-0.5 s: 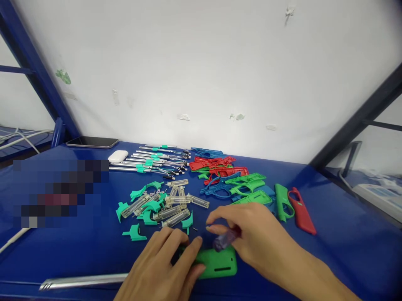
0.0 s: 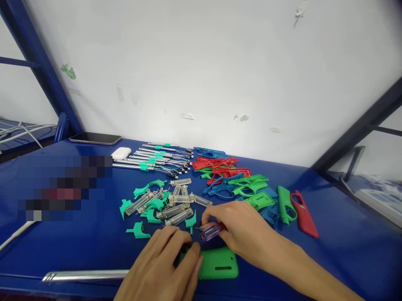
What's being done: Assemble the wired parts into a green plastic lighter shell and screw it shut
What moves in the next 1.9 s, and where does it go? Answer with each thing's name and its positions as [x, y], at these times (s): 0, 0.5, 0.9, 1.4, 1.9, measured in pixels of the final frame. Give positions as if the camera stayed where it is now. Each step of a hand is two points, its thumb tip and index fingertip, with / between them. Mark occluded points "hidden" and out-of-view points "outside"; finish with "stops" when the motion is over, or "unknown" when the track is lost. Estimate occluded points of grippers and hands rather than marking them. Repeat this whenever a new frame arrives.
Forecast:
purple-handled screwdriver: [215, 229] [213, 227] [237, 223] [243, 228] [241, 231]
small metal screw: [197, 228] [206, 231] [215, 234] [232, 255] hidden
right hand: [227, 230]/[206, 229] [218, 231]/[200, 231] [219, 233]/[222, 238] [231, 259]/[242, 259] [232, 263]/[240, 262]

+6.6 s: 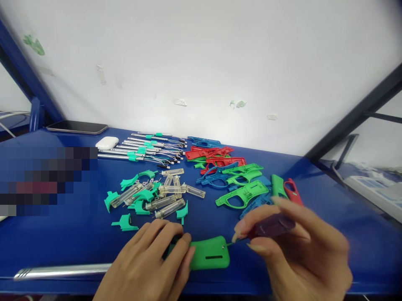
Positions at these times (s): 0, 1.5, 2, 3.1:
purple-handled screwdriver: [263, 229] [256, 238] [254, 241] [256, 249]
right hand: [253, 235]/[276, 205] [260, 235]/[257, 231] [251, 244]/[251, 233] [248, 247]/[261, 250]

